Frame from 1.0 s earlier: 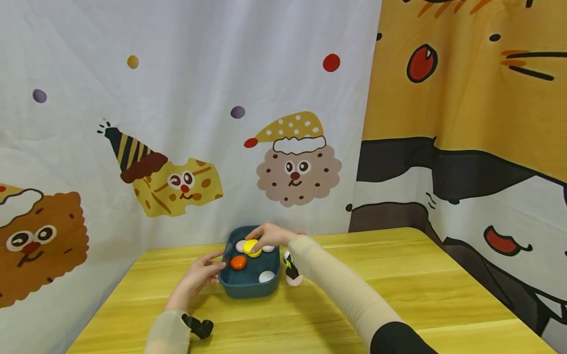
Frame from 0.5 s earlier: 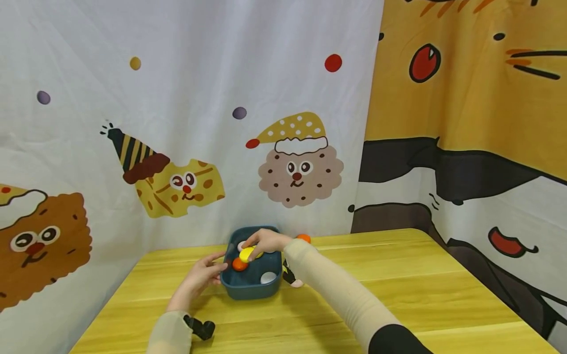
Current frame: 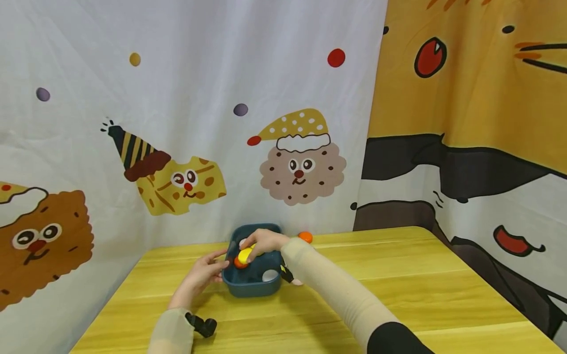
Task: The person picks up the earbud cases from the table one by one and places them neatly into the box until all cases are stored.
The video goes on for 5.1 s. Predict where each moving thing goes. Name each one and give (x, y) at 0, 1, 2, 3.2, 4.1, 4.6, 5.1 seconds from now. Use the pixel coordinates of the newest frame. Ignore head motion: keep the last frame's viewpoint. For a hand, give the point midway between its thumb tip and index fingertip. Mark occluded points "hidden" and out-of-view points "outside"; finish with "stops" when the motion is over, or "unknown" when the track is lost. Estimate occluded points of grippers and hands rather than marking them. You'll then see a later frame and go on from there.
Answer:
round yellow earbud case: (246, 256) (245, 268) stops
right hand: (243, 256) (237, 258) (279, 234) (296, 271) (296, 279) stops

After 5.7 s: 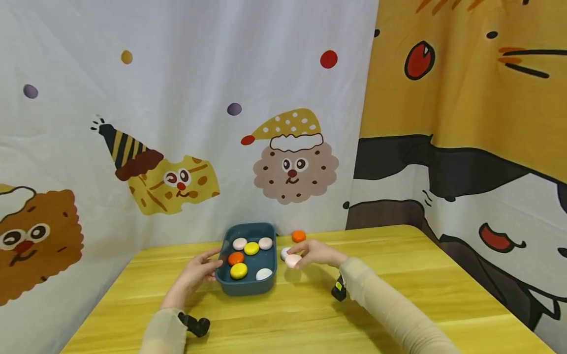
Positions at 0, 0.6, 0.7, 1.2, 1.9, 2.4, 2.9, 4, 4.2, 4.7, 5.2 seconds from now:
round pink earbud case: (294, 261) (291, 252) (291, 252) (292, 247) (288, 237) (283, 237) (276, 237) (264, 240) (263, 244) (259, 249) (255, 256)
right hand: (293, 262) (291, 254) (291, 253) (289, 247) (287, 239) (281, 238) (275, 238) (262, 242) (260, 246) (257, 252) (252, 257)

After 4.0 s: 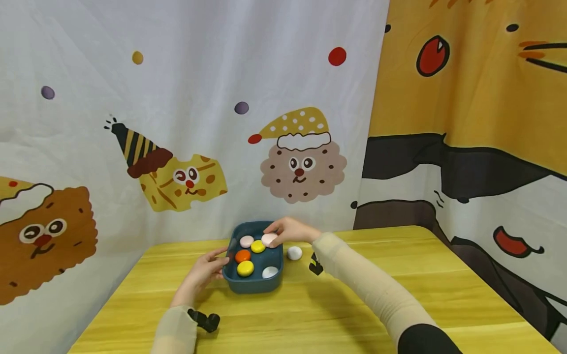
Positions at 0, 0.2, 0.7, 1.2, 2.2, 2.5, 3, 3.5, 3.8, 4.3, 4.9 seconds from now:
round pink earbud case: (270, 239) (269, 243) (265, 248) (261, 254) (268, 262) stops
right hand: (268, 241) (266, 244) (263, 250) (258, 255) (289, 235) (294, 239) (295, 247) (295, 250) stops

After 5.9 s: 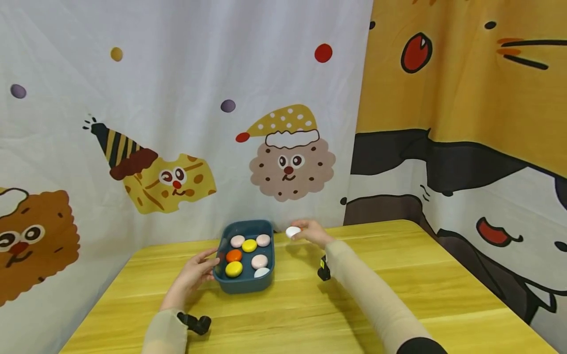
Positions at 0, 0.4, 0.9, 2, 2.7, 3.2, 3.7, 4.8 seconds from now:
round white earbud case: (293, 232) (291, 226) (285, 224) (269, 224) (265, 227) (264, 234) (262, 249) (262, 249)
right hand: (293, 232) (290, 226) (284, 224) (268, 223) (262, 227) (261, 235) (261, 238) (290, 225)

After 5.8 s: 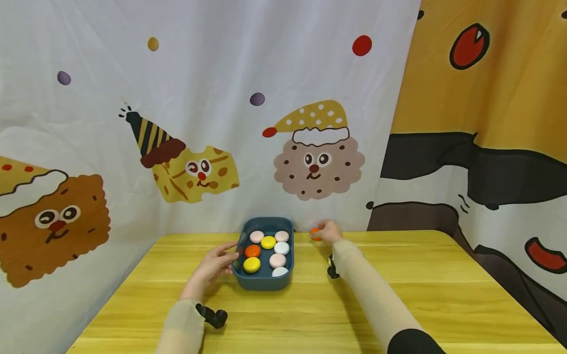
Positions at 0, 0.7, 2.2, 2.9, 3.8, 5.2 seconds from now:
round orange earbud case: (317, 233) (314, 234) (324, 223) (316, 223) (294, 224) (277, 229)
right hand: (316, 232) (311, 238) (322, 222) (314, 224) (292, 225) (274, 232)

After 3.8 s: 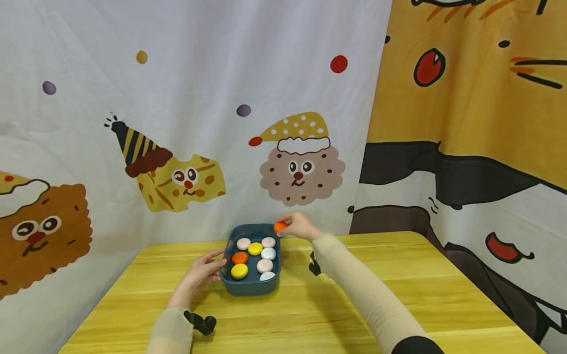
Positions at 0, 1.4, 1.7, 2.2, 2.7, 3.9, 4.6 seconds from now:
round orange earbud case: (281, 227) (265, 234) (262, 236) (259, 238) (256, 242) (254, 258) (254, 259)
right hand: (278, 229) (261, 236) (259, 238) (256, 241) (254, 244) (255, 247) (257, 260)

